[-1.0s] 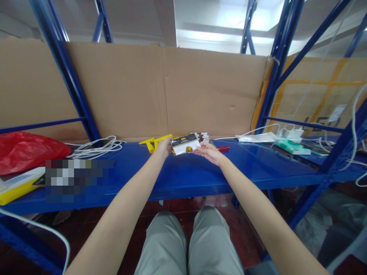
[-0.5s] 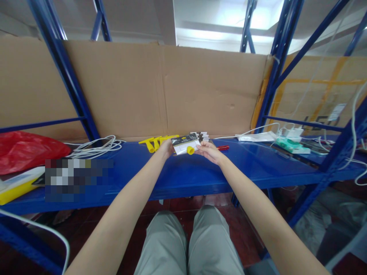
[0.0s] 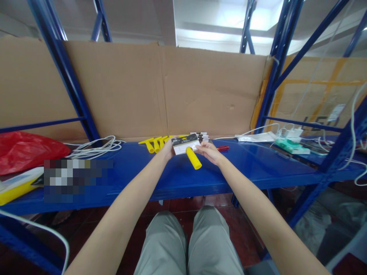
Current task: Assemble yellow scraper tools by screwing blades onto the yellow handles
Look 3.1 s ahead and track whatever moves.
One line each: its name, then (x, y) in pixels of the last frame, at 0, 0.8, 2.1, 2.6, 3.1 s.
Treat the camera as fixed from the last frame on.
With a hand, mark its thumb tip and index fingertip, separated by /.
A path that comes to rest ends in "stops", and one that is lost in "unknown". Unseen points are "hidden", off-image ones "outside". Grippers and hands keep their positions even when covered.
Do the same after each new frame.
left hand: (180, 135)/(182, 134) (174, 139)/(178, 138) (176, 146)/(175, 141) (172, 146)/(168, 139) (172, 142)/(169, 139)
right hand: (196, 146)/(201, 147) (188, 138)/(193, 141) (181, 150)/(188, 143) (179, 155)/(184, 146) (181, 152)/(184, 145)

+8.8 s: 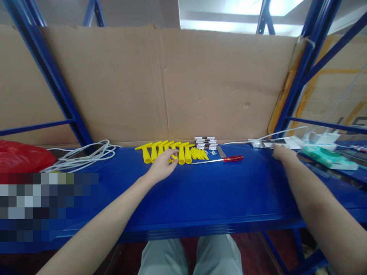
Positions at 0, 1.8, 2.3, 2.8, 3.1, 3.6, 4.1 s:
yellow scraper handle: (146, 154) (138, 153) (145, 158) (156, 165) (171, 181) (168, 188) (168, 186)
metal scraper blade: (221, 151) (221, 151) (221, 151) (221, 151) (221, 151) (222, 151) (228, 141)
left hand: (176, 159)/(180, 153) (144, 158)/(137, 151) unknown

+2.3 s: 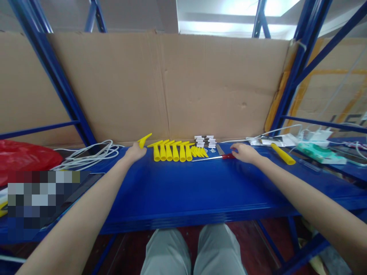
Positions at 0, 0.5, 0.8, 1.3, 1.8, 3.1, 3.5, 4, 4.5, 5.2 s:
yellow scraper handle: (148, 156) (159, 162) (172, 177) (170, 183) (170, 182) (173, 179) (172, 179) (172, 180) (174, 181) (175, 181)
metal scraper blade: (220, 150) (220, 150) (220, 150) (221, 149) (226, 139) (196, 169) (195, 169) (197, 171) (200, 171) (203, 173)
right hand: (233, 151)/(229, 150) (226, 152)/(224, 153) (221, 150)/(224, 154) (219, 151)/(223, 151) (226, 138)/(225, 141) (200, 172)/(202, 175) (199, 175)/(201, 177) (197, 175)/(201, 177) (198, 166)/(201, 169) (196, 163)/(203, 166)

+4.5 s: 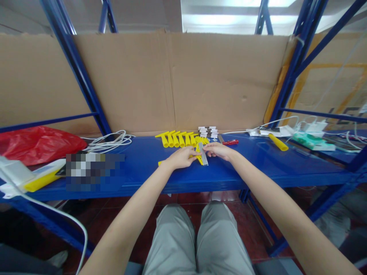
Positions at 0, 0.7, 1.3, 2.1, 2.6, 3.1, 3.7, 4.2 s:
metal scraper blade: (203, 154) (206, 154) (201, 150) (200, 149) (205, 153) (202, 148) (200, 145) (200, 144)
left hand: (196, 157)/(202, 155) (198, 157)/(204, 152) (193, 153)/(199, 149) (193, 153)/(199, 149) (198, 157)/(204, 152) (195, 154)/(200, 148) (194, 152)/(199, 144) (194, 151)/(200, 143)

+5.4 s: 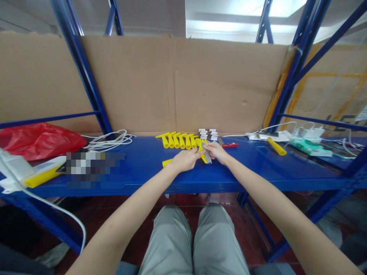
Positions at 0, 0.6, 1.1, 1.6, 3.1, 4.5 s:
metal scraper blade: (207, 154) (198, 157) stops
yellow plastic clamp plate: hidden (207, 144) (207, 144) (207, 144) (212, 135) (196, 157)
left hand: (196, 157)/(205, 150) (192, 157)/(195, 157) (192, 157)/(194, 158) (192, 157)/(196, 155) (192, 158)/(196, 155) (191, 158)/(196, 152)
right hand: (200, 144)/(206, 149) (204, 146)/(206, 154) (211, 142)/(210, 149) (211, 143)/(210, 143) (217, 132)/(218, 134) (194, 152)/(197, 149)

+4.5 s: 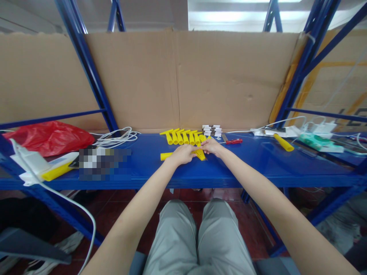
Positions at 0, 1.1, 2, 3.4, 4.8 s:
left hand: (195, 154)/(200, 148) (199, 151)/(202, 151) (199, 154)/(205, 149) (193, 148)/(197, 141) (194, 150)/(198, 143)

